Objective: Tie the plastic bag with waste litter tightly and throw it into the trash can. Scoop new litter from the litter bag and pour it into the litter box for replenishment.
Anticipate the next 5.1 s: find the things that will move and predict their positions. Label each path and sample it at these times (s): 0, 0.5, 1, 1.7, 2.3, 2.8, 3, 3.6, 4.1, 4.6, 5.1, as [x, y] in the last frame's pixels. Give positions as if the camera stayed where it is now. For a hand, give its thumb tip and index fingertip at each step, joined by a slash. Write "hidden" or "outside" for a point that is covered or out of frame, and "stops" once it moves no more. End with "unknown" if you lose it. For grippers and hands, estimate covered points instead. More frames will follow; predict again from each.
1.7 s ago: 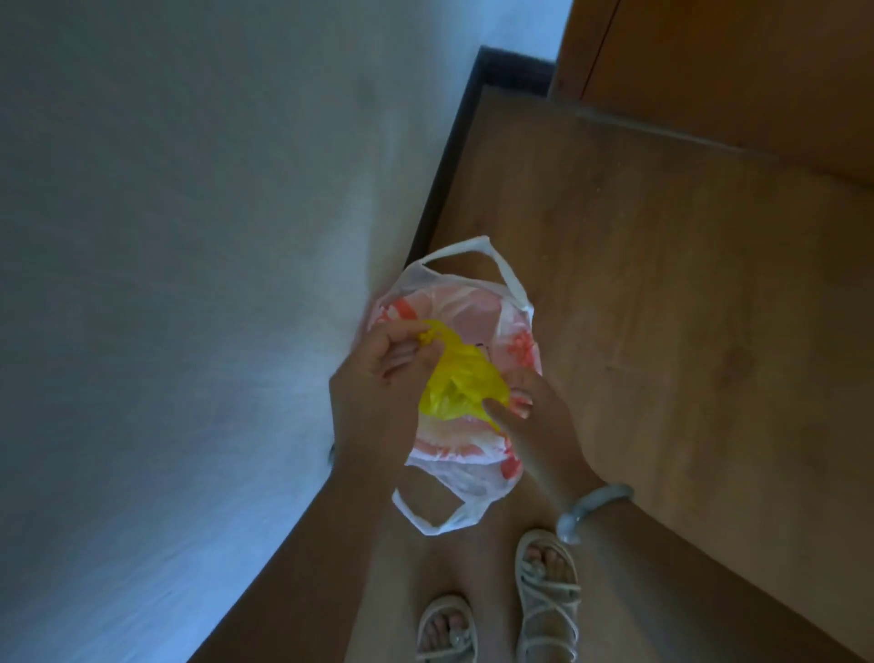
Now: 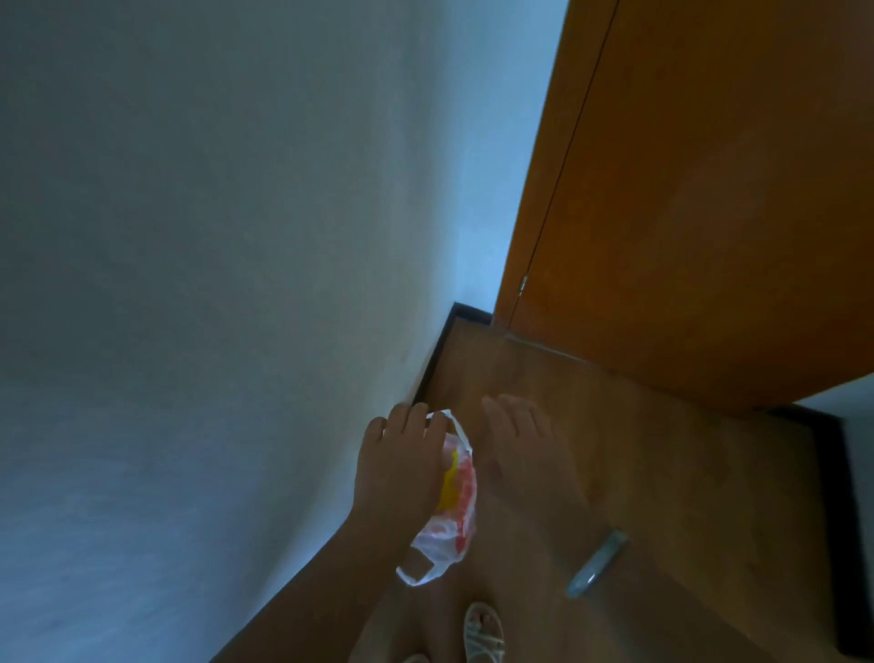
left hand: [436, 470]/[428, 438] [529, 432]/[531, 373] [781, 463]/[810, 353] unknown
right hand: [477, 431]/[491, 409] [600, 484]/[621, 389] [806, 517]/outside unknown

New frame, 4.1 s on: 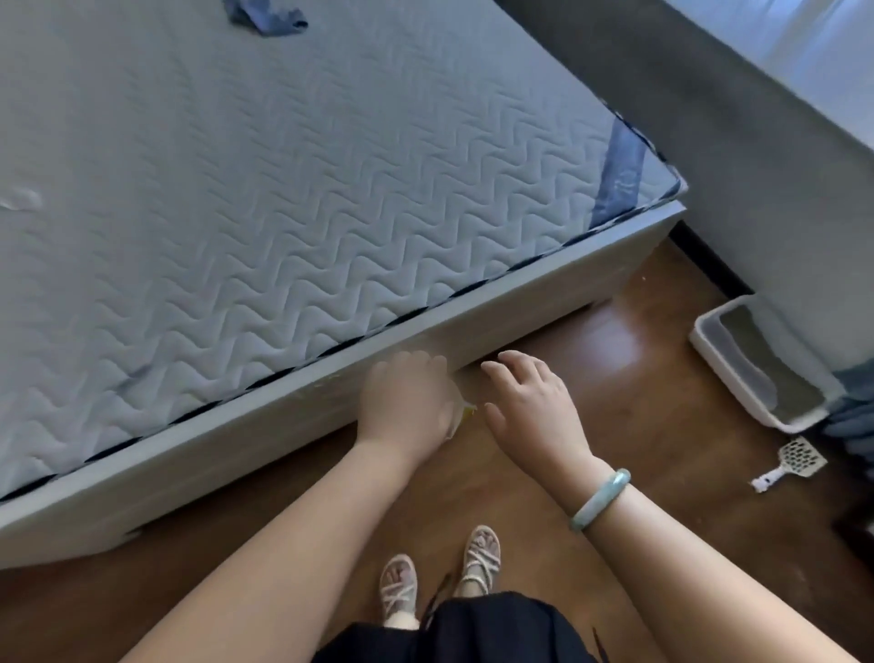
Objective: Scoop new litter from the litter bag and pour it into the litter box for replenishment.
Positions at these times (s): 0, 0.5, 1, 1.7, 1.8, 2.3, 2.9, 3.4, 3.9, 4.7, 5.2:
white and yellow litter bag: [457, 410] [457, 410] [457, 410] [436, 417] [437, 420] [468, 434] [574, 437] [687, 437] [725, 400] [729, 382] [703, 400]
paper cup: [431, 410] [431, 410] [431, 410] [431, 410] [431, 410] [468, 421] [591, 425] [719, 424] [760, 378] [760, 361] [724, 382]
left hand: [452, 400]/[438, 359] [451, 409]/[448, 389] [437, 417]/[434, 401] [423, 422]/[415, 397] [421, 426]/[414, 399] [450, 434]/[448, 406] [552, 423]/[567, 395] [682, 412]/[697, 387] [730, 359]/[750, 343] [740, 347]/[754, 334] [714, 368]/[730, 358]
right hand: [491, 409]/[489, 372] [470, 403]/[466, 380] [456, 418]/[455, 401] [451, 418]/[446, 403] [453, 420]/[449, 404] [485, 431]/[487, 409] [616, 448]/[626, 425] [744, 446]/[758, 425] [780, 401]/[796, 387] [771, 381]/[786, 374] [730, 399]/[749, 396]

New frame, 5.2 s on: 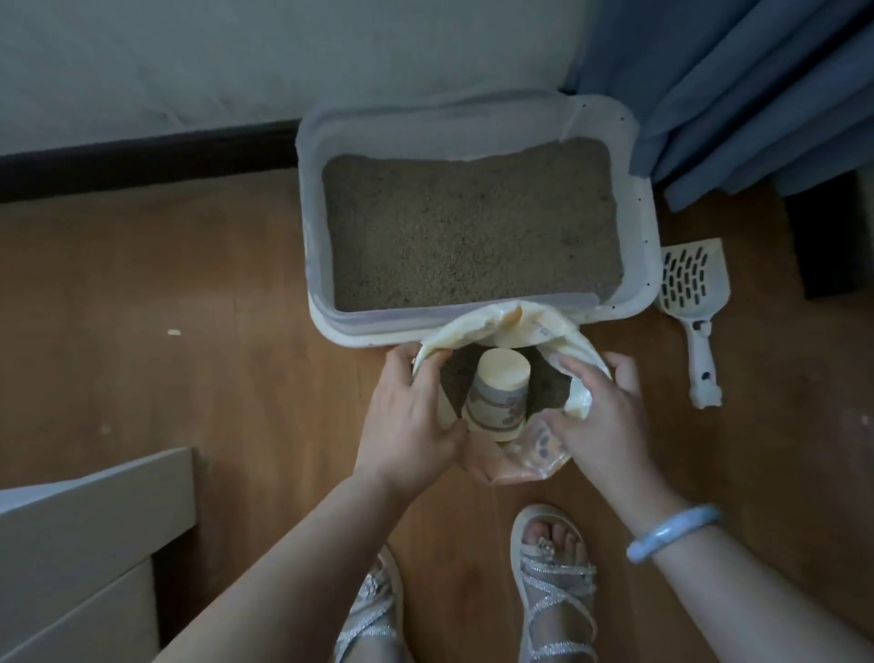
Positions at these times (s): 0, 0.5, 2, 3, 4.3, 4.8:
white and yellow litter bag: [505, 392] [508, 405] [526, 412] [543, 434] [526, 413] [524, 412]
paper cup: [497, 394] [501, 406] [492, 393] [505, 396] [466, 229] [493, 244]
left hand: [457, 426]/[444, 349] [452, 448]/[463, 368] [469, 442]/[498, 355] [487, 454]/[512, 363] [483, 406]/[498, 337] [479, 408]/[497, 339]
right hand: [548, 418]/[557, 362] [510, 422]/[494, 382] [539, 415]/[516, 379] [506, 432]/[491, 361] [487, 245]/[466, 189] [530, 228]/[487, 202]

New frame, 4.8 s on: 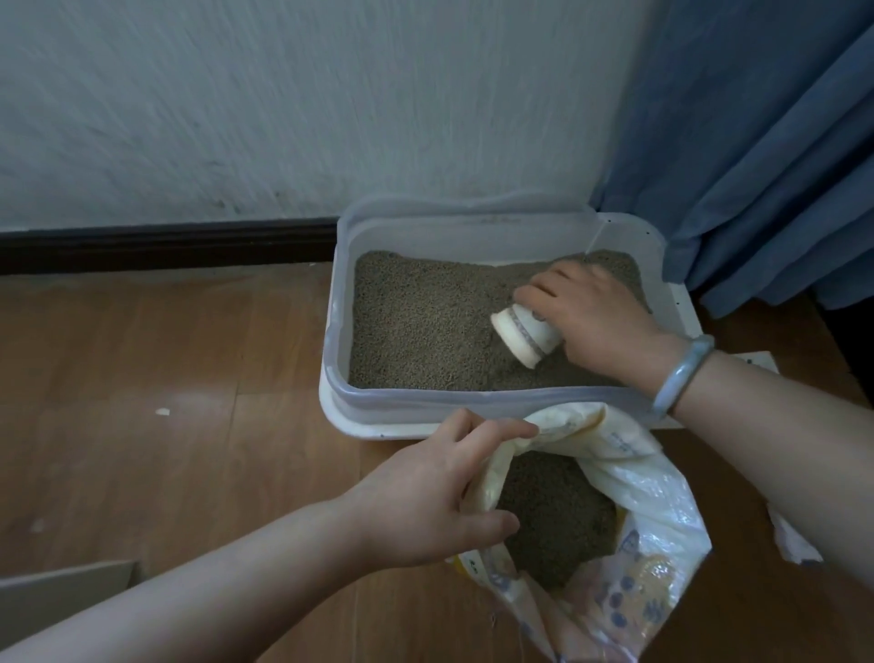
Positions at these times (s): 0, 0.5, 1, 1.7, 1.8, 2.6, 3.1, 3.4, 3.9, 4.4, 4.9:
white and yellow litter bag: [580, 530] [588, 539] [584, 560] [589, 554] [592, 560] [598, 580] [609, 557] [602, 544] [594, 532] [593, 542] [595, 546]
paper cup: [527, 332] [614, 339] [556, 510] [531, 522] [532, 530] [553, 507] [649, 358] [569, 318] [560, 345] [640, 342] [646, 329]
left hand: [518, 522]/[541, 427] [521, 544]/[542, 427] [531, 549]/[551, 425] [530, 538]/[556, 425] [533, 547]/[560, 433] [541, 558]/[561, 435] [540, 559]/[558, 431] [537, 552]/[555, 431] [534, 547]/[554, 430] [529, 549]/[552, 432] [533, 556]/[552, 428]
right hand: [568, 317]/[521, 290] [616, 400]/[609, 295] [605, 540]/[549, 453] [564, 564]/[522, 486] [544, 574]/[507, 486] [563, 555]/[540, 455] [632, 437]/[631, 313] [568, 366]/[567, 283] [594, 343]/[538, 296] [682, 333]/[622, 296] [631, 379]/[659, 293]

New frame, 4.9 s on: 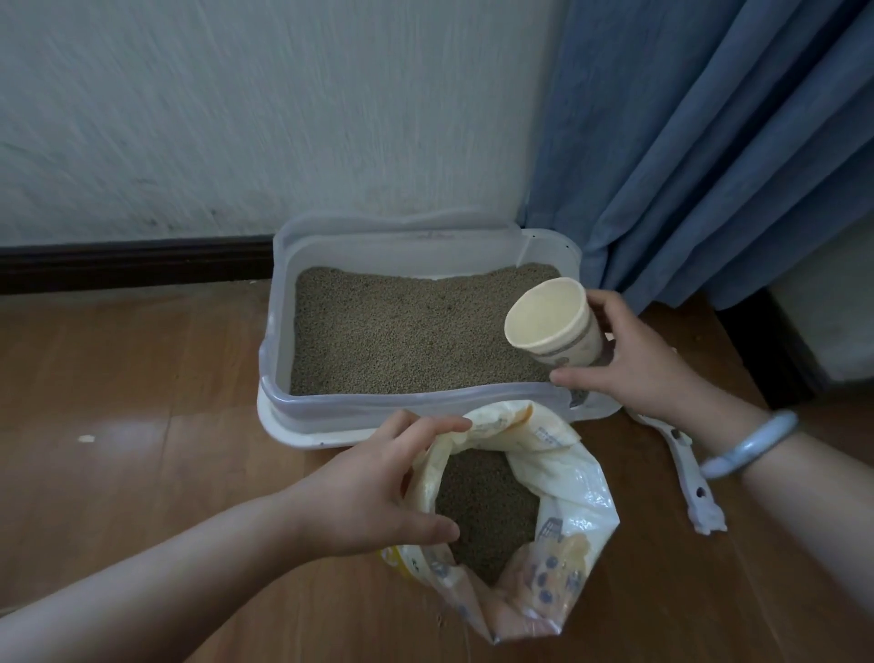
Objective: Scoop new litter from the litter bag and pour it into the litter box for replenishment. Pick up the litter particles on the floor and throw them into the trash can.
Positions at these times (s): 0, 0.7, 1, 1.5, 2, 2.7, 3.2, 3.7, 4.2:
white and yellow litter bag: [507, 518] [498, 526] [498, 512] [489, 505] [292, 459] [136, 354] [179, 347] [139, 343] [139, 343]
paper cup: [559, 328] [516, 509] [487, 521] [478, 519] [201, 519] [19, 362] [115, 360] stops
left hand: [459, 539]/[475, 419] [458, 533]/[475, 423] [447, 522]/[471, 422] [392, 538]/[430, 448] [64, 530]/[89, 404] outside [39, 353]/outside [228, 358]/[224, 326] [374, 483]/[377, 451]
right hand: [549, 373]/[568, 296] [546, 532]/[498, 416] [573, 510]/[554, 469] [538, 561]/[515, 490] [253, 538]/[198, 437] [29, 341]/[11, 255] [132, 326]/[139, 268] [238, 381]/[225, 339] [476, 495]/[460, 450]

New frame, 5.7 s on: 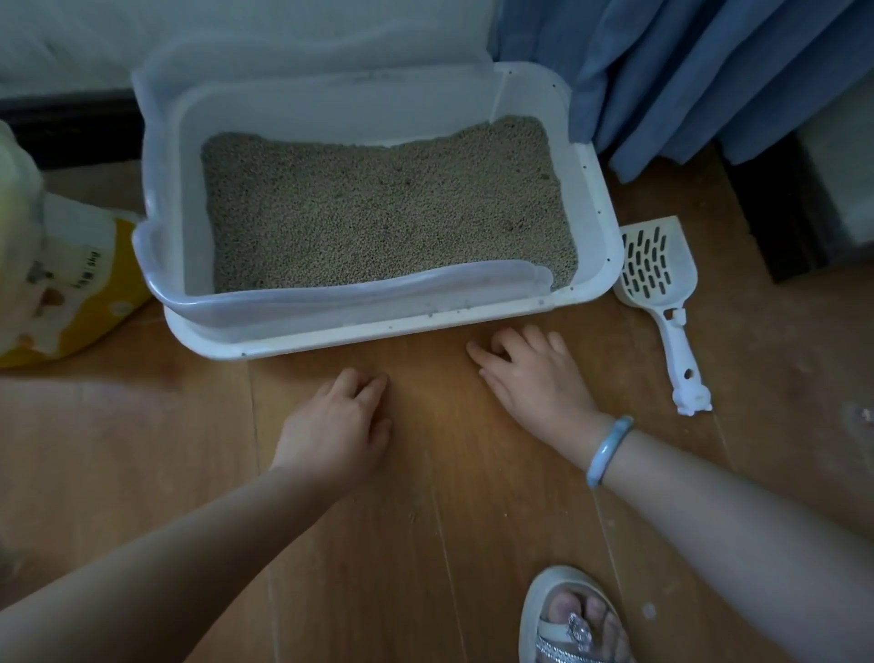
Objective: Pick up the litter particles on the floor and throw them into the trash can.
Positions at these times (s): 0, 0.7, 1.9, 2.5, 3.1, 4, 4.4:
left hand: [393, 406]/[386, 356] [386, 378]/[404, 377] [358, 374]/[411, 397] [348, 360]/[420, 396] [343, 352]/[416, 391] [333, 352]/[403, 392] [339, 353]/[408, 394]
right hand: [489, 367]/[479, 348] [473, 365]/[482, 369] [410, 502]/[410, 516] [418, 446]/[433, 454] [429, 448]/[430, 440] [409, 501]/[412, 492] [428, 488]/[437, 510]

